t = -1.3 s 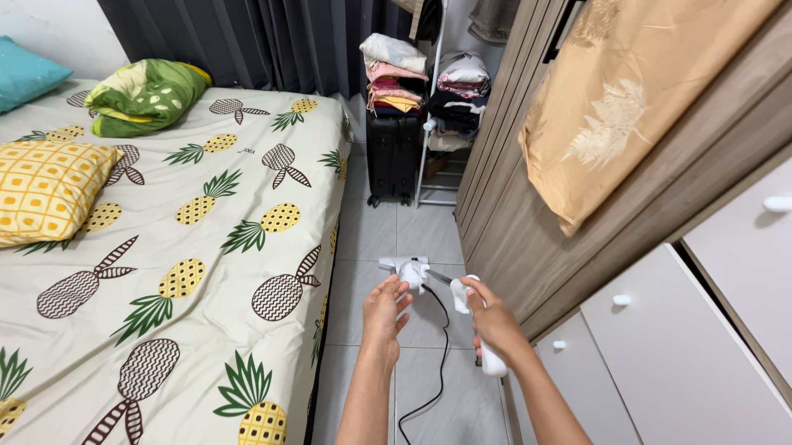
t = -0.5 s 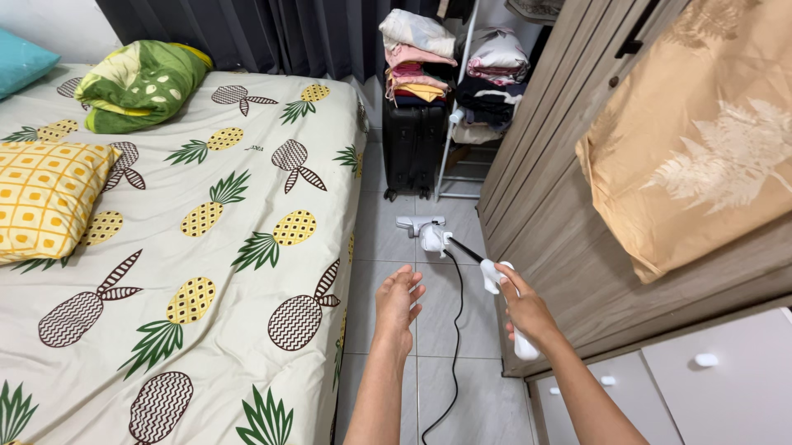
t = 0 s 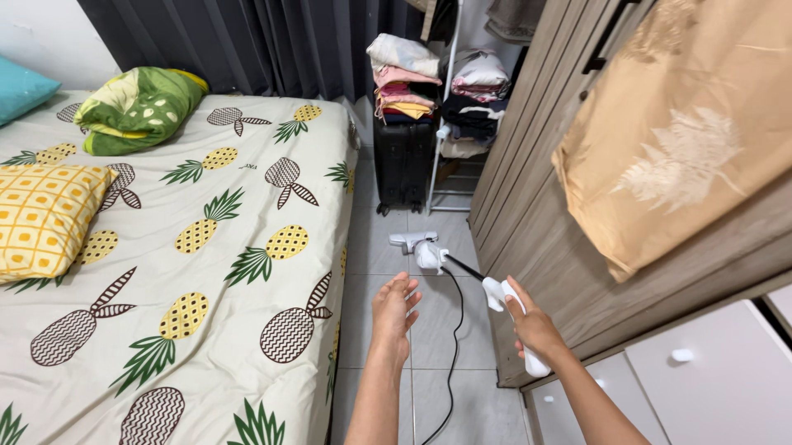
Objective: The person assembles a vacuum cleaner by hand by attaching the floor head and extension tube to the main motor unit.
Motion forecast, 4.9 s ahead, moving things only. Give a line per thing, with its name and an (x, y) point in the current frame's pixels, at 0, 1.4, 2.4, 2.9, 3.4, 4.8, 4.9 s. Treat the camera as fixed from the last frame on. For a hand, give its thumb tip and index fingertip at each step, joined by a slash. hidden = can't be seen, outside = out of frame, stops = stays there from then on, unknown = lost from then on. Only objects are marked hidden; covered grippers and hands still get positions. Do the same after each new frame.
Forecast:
white corded stick vacuum cleaner: (432, 256) outside (459, 303) (456, 245) (461, 255) (539, 421) (534, 410)
left hand: (403, 281)/(406, 274) (451, 388)/(449, 364) (398, 330)/(400, 317) (392, 277)/(395, 270) (419, 282)/(422, 276) (492, 398)/(490, 376) (489, 397)/(489, 375)
right hand: (505, 295)/(508, 279) (592, 393)/(591, 356) (520, 318)/(511, 338) (522, 274)/(518, 301) (538, 288)/(537, 317) (655, 391)/(663, 393) (647, 385)/(653, 380)

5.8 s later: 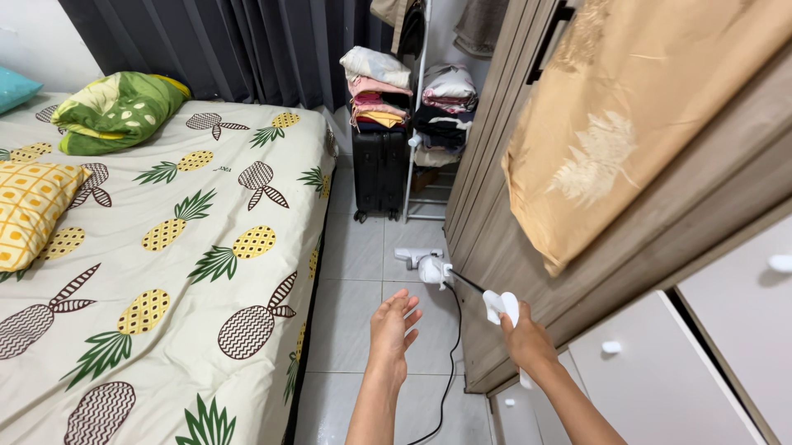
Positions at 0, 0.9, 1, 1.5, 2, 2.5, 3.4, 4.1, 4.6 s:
white corded stick vacuum cleaner: (436, 269) (432, 245) (433, 251) (473, 329) (517, 435) (484, 378) (432, 259) (432, 255) (460, 310)
left hand: (401, 300)/(406, 292) (413, 272)/(418, 266) (418, 270)/(423, 263) (463, 311)/(465, 300) (487, 385)/(486, 365) (458, 374)/(459, 359) (408, 284)/(412, 277) (404, 276)/(408, 271) (446, 258)/(449, 251)
right hand: (503, 317)/(518, 307) (504, 302)/(517, 294) (506, 306)/(521, 298) (552, 358)/(571, 343) (616, 428)/(629, 419) (564, 374)/(581, 366) (492, 296)/(510, 297) (489, 295)/(508, 288) (525, 311)/(546, 312)

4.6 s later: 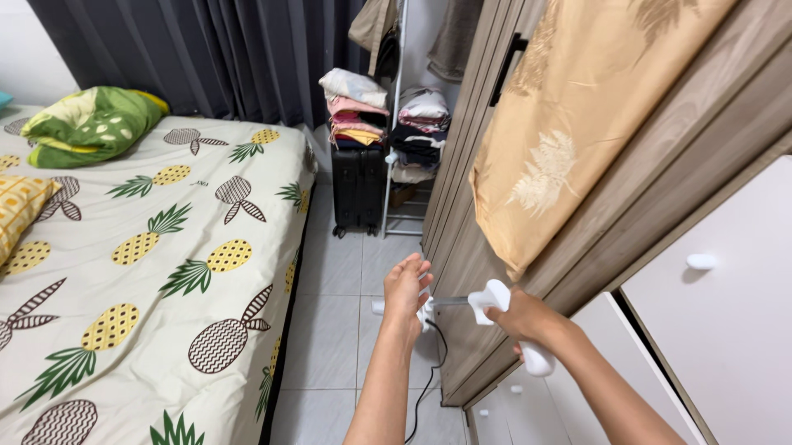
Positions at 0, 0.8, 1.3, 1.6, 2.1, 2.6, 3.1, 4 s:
white corded stick vacuum cleaner: (428, 311) (417, 315) (406, 263) (406, 245) (405, 242) (399, 254) (394, 303) (391, 289)
left hand: (415, 262)/(418, 255) (387, 268)/(392, 259) (382, 253)/(385, 247) (386, 242)/(388, 239) (383, 254)/(384, 249) (360, 249)/(363, 244) (363, 270)/(369, 263) (353, 264)/(359, 258)
right hand: (488, 311)/(507, 312) (506, 295)/(522, 296) (467, 276)/(486, 277) (462, 276)/(478, 278) (464, 286)/(481, 289) (447, 277)/(464, 283) (454, 296)/(476, 311) (449, 281)/(466, 301)

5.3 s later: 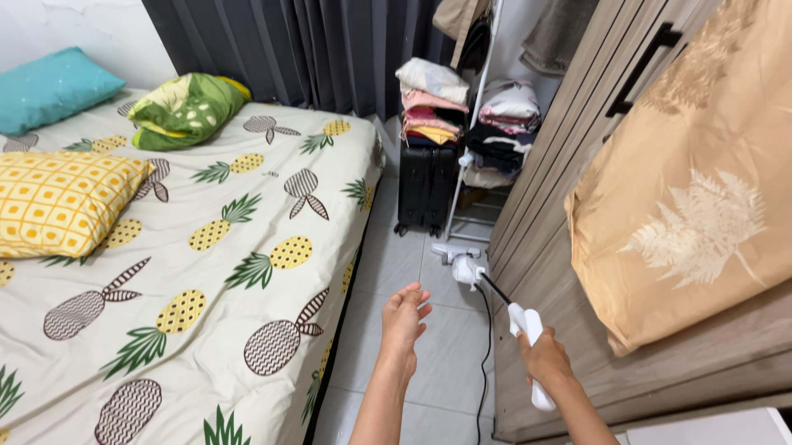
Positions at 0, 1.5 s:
white corded stick vacuum cleaner: (469, 271) outside
left hand: (415, 292)/(419, 286) (398, 401)/(408, 382)
right hand: (519, 334)/(540, 341) outside

